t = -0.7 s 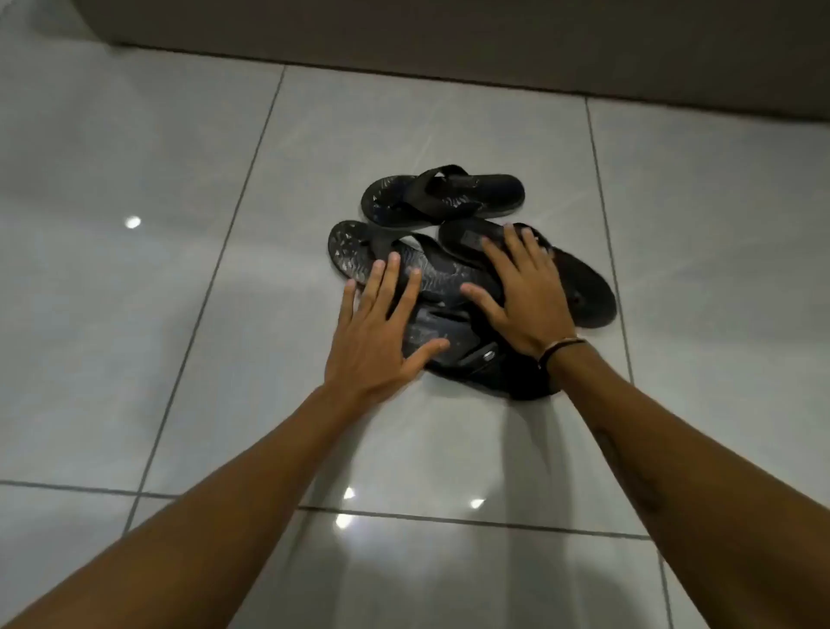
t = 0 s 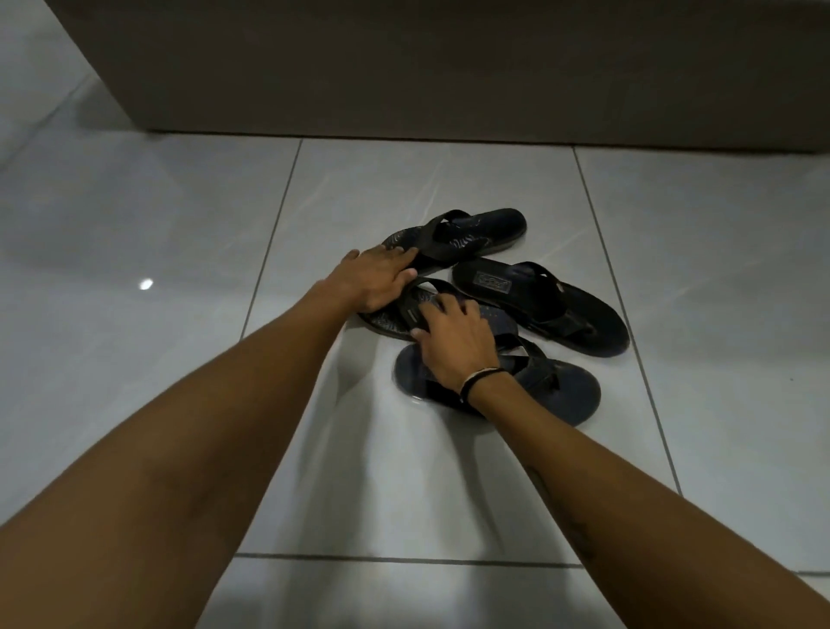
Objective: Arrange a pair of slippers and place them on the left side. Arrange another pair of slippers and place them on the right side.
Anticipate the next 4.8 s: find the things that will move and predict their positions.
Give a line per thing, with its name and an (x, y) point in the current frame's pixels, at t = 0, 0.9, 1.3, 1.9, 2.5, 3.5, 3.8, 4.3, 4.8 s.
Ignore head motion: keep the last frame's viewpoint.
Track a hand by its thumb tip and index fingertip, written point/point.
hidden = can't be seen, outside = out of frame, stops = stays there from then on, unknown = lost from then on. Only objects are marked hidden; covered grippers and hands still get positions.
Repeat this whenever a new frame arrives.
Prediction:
patterned dark flip-flop: (450, 241) (392, 282) (317, 319) (261, 352) stops
patterned dark flip-flop: (438, 314) (452, 305) (370, 329) (324, 352) stops
black flip-flop with heel label: (499, 380) (499, 380) (499, 380) (499, 380) (519, 406) (517, 421) (509, 403) (519, 372) (536, 366)
black flip-flop with heel label: (541, 305) (541, 305) (541, 305) (541, 305) (541, 305) (574, 279) (611, 356) (641, 394) (655, 399)
left hand: (410, 273)/(410, 257) (362, 326)/(396, 267) (306, 390)/(307, 325) (264, 427)/(259, 349) (494, 433)/(494, 398) (538, 473)/(523, 364) (525, 445)/(511, 350) (533, 413)/(516, 338) (549, 399)/(531, 316)
right hand: (417, 331)/(427, 309) (426, 335)/(444, 293) (364, 369)/(365, 305) (326, 396)/(318, 316) (526, 385)/(537, 367) (556, 306)/(548, 261) (597, 354)/(573, 334) (588, 397)/(575, 331) (578, 369)/(600, 320)

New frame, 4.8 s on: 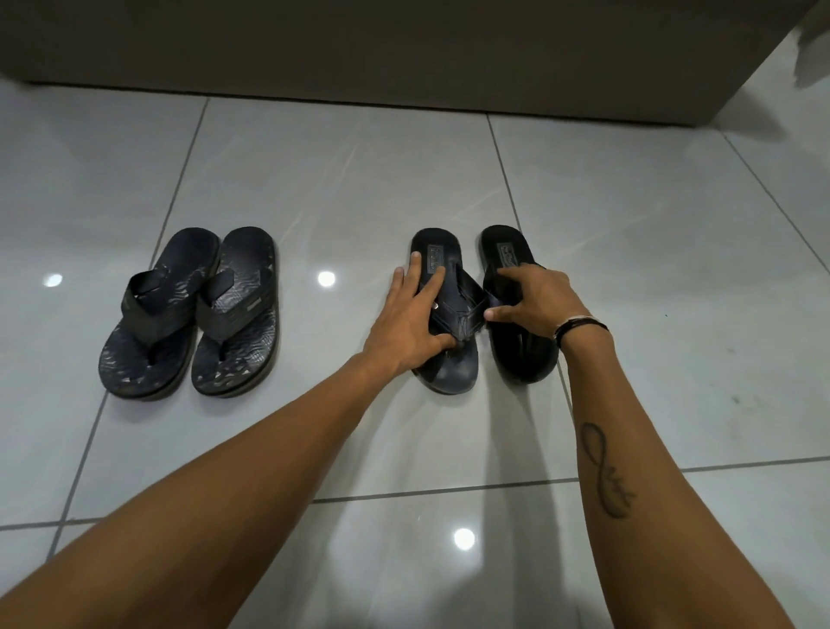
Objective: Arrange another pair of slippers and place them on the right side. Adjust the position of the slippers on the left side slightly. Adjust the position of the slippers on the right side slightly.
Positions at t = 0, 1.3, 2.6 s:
patterned dark flip-flop: (160, 311) outside hidden
patterned dark flip-flop: (237, 310) (54, 336) hidden
black flip-flop with heel label: (444, 310) (396, 307) (461, 311)
left hand: (455, 339)/(437, 262) outside (479, 370)/(476, 291)
right hand: (481, 310)/(501, 265) (10, 398)/(49, 317) (524, 356)/(520, 297)

